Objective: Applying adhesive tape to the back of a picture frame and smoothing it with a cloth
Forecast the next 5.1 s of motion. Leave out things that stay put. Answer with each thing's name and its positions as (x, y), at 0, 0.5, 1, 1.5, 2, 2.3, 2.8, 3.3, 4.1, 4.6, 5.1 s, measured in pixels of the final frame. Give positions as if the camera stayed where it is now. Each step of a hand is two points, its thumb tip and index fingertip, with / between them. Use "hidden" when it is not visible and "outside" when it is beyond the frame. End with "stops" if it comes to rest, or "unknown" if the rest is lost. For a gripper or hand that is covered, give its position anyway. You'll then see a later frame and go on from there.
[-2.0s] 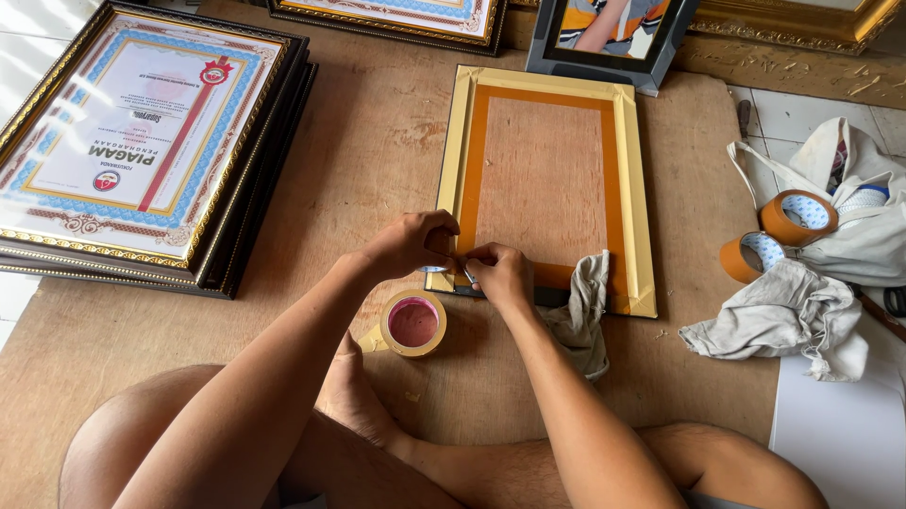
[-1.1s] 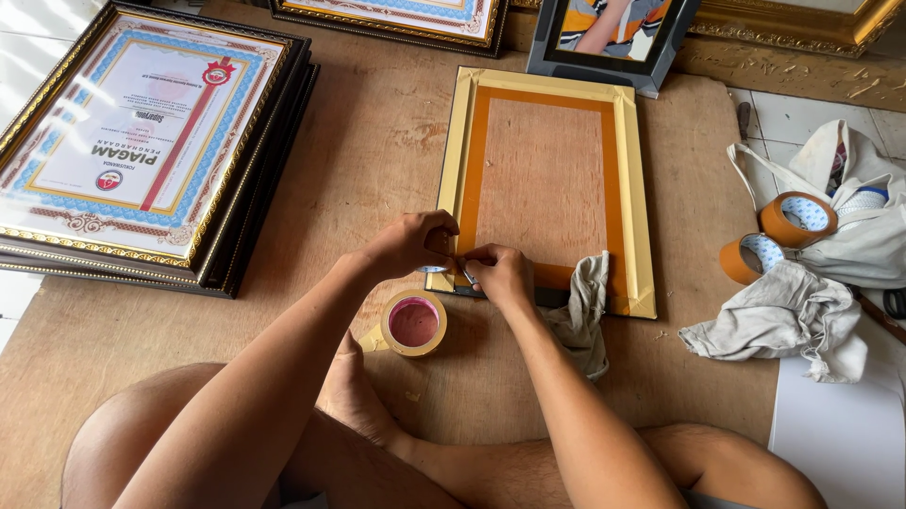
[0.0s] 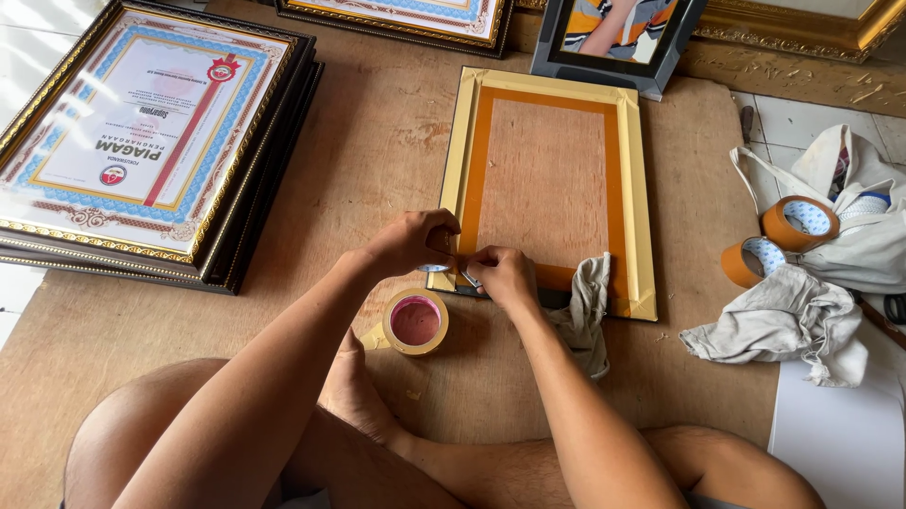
thin brown tape roll with blue-white core: (437, 252) (437, 251) (417, 218) (401, 225) (406, 240) stops
yellow tape roll with pink core: (415, 321) (415, 321) (415, 321) (415, 321) (415, 321) (420, 335) (431, 310) (480, 295) (496, 302) stops
small metal cutter blade: (470, 279) (469, 279) (471, 271) (485, 305) (500, 339) (496, 355) stops
small off-white cloth rag: (585, 317) (585, 317) (585, 317) (585, 317) (585, 317) (600, 329) (563, 378) (572, 389) (563, 391) stops
left hand: (449, 266)/(455, 235) (452, 265)/(456, 234) (431, 227)/(430, 193) (430, 244)/(404, 210) (396, 274)/(405, 243) (437, 337)/(436, 318) (420, 309)/(423, 308) (480, 328)/(475, 303) (493, 336)/(487, 312) stops
right hand: (467, 268)/(468, 260) (465, 270)/(466, 267) (480, 265)/(471, 262) (473, 286)/(463, 257) (505, 345)/(498, 335) (573, 339)/(577, 308) (543, 336)/(560, 298) (550, 363)/(556, 350) (514, 299)/(524, 280) (517, 295)/(523, 288) (518, 296)/(514, 296)

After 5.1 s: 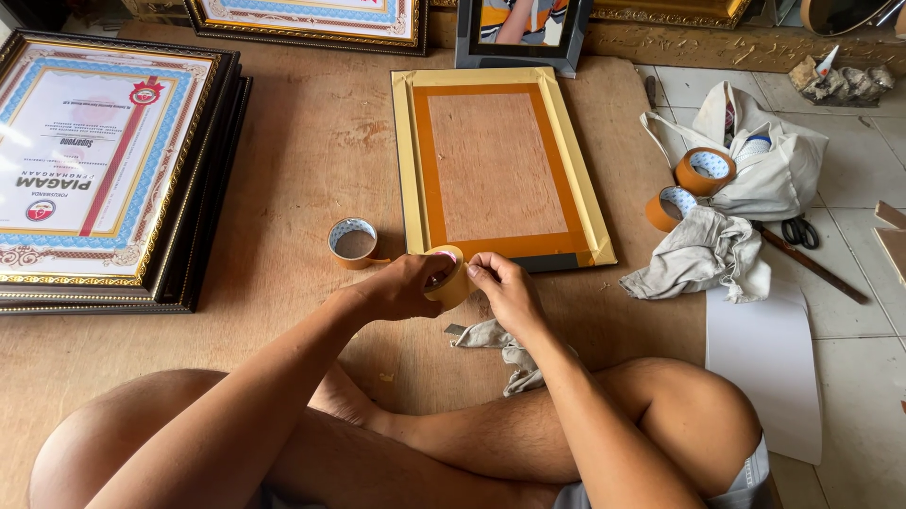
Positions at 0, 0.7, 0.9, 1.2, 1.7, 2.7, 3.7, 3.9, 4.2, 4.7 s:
yellow tape roll with pink core: (446, 277) (437, 277) (415, 276) (381, 268) (376, 279) (386, 277) (394, 278) stops
left hand: (441, 308)/(441, 284) (446, 299)/(445, 281) (426, 292)/(425, 260) (414, 262)/(395, 243) (424, 265)/(394, 254) (418, 258)/(407, 249) (431, 269)/(405, 254) stops
right hand: (466, 268)/(463, 270) (465, 263)/(467, 265) (503, 239)/(510, 243) (579, 222)/(585, 223) (585, 247)/(589, 239) (592, 257)/(602, 234) (597, 256)/(607, 235) (595, 258)/(605, 238) (597, 262)/(604, 241) (605, 265)/(609, 245)

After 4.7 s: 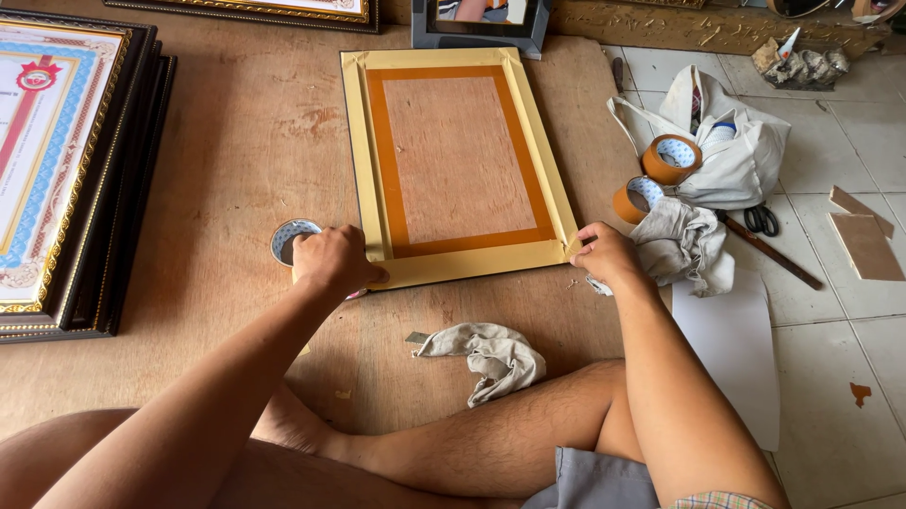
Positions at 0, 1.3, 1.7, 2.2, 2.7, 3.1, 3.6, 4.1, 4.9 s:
yellow tape roll with pink core: (351, 290) (312, 279) (311, 280) (310, 282) (307, 279) (307, 281) (310, 280) (311, 280) (337, 286)
small off-white cloth rag: (494, 355) (502, 362) (521, 339) (483, 357) (508, 345) (540, 324) (504, 333) (515, 342) (525, 338)
right hand: (572, 264)/(576, 242) (476, 338)/(469, 337) (518, 296)/(515, 269) (461, 314)/(450, 285) (525, 304)/(527, 268) (568, 268)/(562, 244) (446, 298)/(430, 262) (498, 293)/(486, 262) (499, 277)/(495, 268)

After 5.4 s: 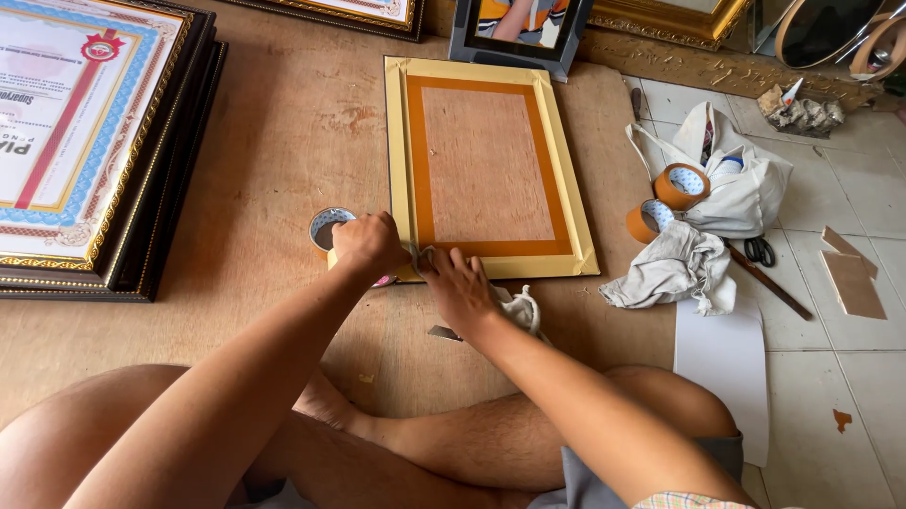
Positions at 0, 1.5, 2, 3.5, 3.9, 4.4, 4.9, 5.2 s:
small off-white cloth rag: (512, 308) (529, 322) (561, 339) (525, 316) (534, 331) (552, 336) (532, 315) (539, 304)
right hand: (438, 277)/(424, 271) (460, 300)/(457, 283) (565, 295)/(571, 272) (444, 285)/(426, 275) (496, 292)/(489, 266) (568, 291)/(574, 268) (510, 271)/(524, 247) (437, 352)/(435, 325)

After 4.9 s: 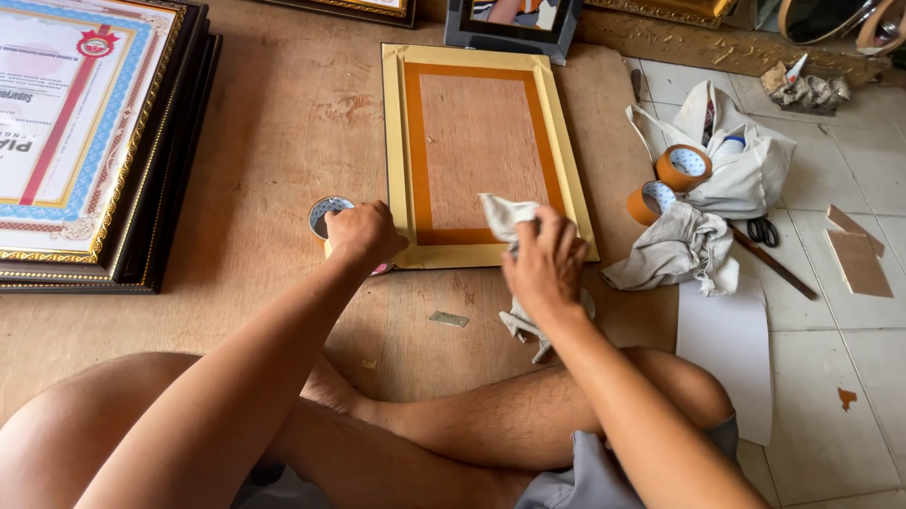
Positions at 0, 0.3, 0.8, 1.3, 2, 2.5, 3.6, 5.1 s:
yellow tape roll with pink core: (365, 260) (367, 258) (370, 264) (376, 264) (391, 248) stops
small metal cutter blade: (449, 318) (443, 317) (445, 317) (440, 235) (426, 241) (426, 246) stops
left hand: (403, 241)/(380, 231) (405, 233)/(379, 225) (407, 233)/(391, 214) (391, 281)/(391, 234) (405, 257)/(407, 223) (404, 251)/(408, 220) stops
right hand: (509, 255)/(522, 231) (438, 338)/(436, 311) (454, 323)/(456, 323) (435, 243)/(441, 246) (430, 253)/(430, 241) stops

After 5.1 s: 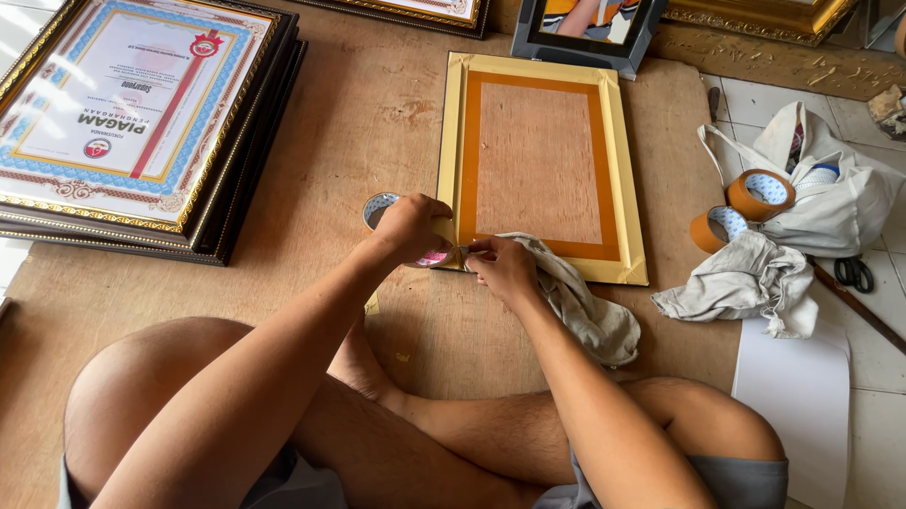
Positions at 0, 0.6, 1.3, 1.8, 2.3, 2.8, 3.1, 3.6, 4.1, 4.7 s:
yellow tape roll with pink core: (433, 246) (433, 247) (432, 248) (431, 247) (431, 247) (426, 244) (394, 216) (375, 245) (358, 246) (353, 242)
small metal cutter blade: (466, 250) (467, 253) (467, 261) (469, 269) (470, 275) (464, 286) (457, 309) stops
small off-white cloth rag: (582, 305) (582, 305) (582, 305) (582, 305) (582, 305) (582, 305) (582, 305) (582, 305) (582, 305) (561, 308)
left hand: (447, 250)/(452, 220) (448, 250)/(453, 219) (448, 250)/(453, 219) (448, 250)/(452, 218) (447, 251)/(451, 220) (442, 246)/(447, 214) (404, 245)/(408, 200) (391, 258)/(372, 248) (389, 247)/(378, 246) (422, 290)/(445, 260)
right hand: (469, 261)/(469, 247) (470, 259)/(469, 246) (467, 264)/(468, 250) (468, 265)/(467, 254) (470, 270)/(468, 261) (468, 281)/(461, 272) (461, 298)/(467, 304) (464, 271)/(469, 265) (458, 263)/(472, 271) (441, 247)/(461, 263)

